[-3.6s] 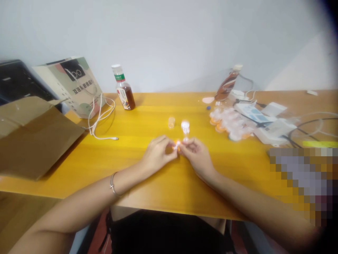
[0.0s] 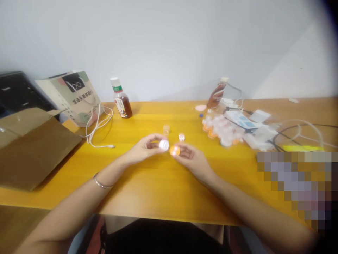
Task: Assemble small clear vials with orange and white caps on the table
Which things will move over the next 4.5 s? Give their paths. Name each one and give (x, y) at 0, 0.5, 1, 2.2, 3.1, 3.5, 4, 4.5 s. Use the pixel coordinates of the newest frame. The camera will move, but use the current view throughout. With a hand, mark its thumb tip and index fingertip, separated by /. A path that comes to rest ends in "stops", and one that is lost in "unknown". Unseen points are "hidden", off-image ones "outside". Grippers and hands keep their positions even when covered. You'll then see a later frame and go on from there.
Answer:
orange cap with white insert: (175, 150) (175, 151) (174, 153) (169, 156) hidden hidden hidden hidden
round white cap: (164, 145) (168, 150) (170, 153) (166, 157) (165, 163) stops
small clear vial: (181, 137) (181, 137) (181, 137) (181, 137) (181, 138) (182, 142) (169, 145) (173, 147)
small clear vial insert: (180, 146) (180, 146) (180, 146) (180, 146) (180, 146) (178, 144) (162, 141) (163, 142)
left hand: (164, 149)/(167, 139) (168, 155)/(169, 145) (170, 159)/(173, 150) (169, 164)/(171, 157) (174, 160)/(173, 152) (179, 148)/(179, 150) (162, 141)/(162, 142) (163, 144)/(164, 141)
right hand: (174, 155)/(175, 147) (173, 157)/(172, 147) (172, 159)/(170, 147) (170, 162)/(167, 154) (183, 139)/(181, 133) (181, 143)/(179, 142) (171, 146)/(171, 148) (173, 147)/(175, 146)

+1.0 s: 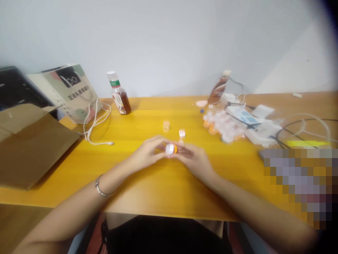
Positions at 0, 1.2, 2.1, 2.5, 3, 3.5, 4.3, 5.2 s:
round white cap: (170, 150) (166, 154) (165, 160) stops
small clear vial: (182, 133) (182, 133) (181, 134) (183, 138) (169, 142) (173, 144) (177, 143) (175, 146)
small clear vial insert: (181, 142) (181, 142) (181, 142) (179, 141) (161, 137) (163, 139) (168, 144) (172, 145)
left hand: (171, 156)/(173, 146) (170, 161)/(171, 154) (174, 156)/(174, 149) (180, 145)/(180, 147) (162, 138)/(162, 139) (163, 140)/(164, 138) (167, 144)/(167, 142) (172, 147)/(171, 143)
right hand: (173, 156)/(171, 144) (170, 159)/(167, 151) (183, 135)/(182, 129) (182, 140)/(179, 139) (171, 143)/(171, 145) (173, 144)/(175, 143) (176, 146)/(178, 141) (174, 149)/(176, 144)

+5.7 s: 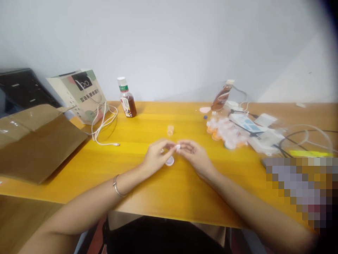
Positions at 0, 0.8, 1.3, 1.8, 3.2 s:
small clear vial: (179, 147) (178, 147) (176, 149) (173, 153) (173, 154)
small clear vial insert: (176, 147) (161, 150) (165, 145) (171, 150) (171, 151)
left hand: (175, 149)/(175, 147) (161, 154)/(165, 149) (165, 147)/(168, 144) (171, 151)/(175, 148) (173, 151)/(175, 148)
right hand: (177, 150)/(178, 146) (177, 150)/(176, 146) (176, 154)/(174, 150) (173, 157)/(172, 153) (174, 153)/(174, 153)

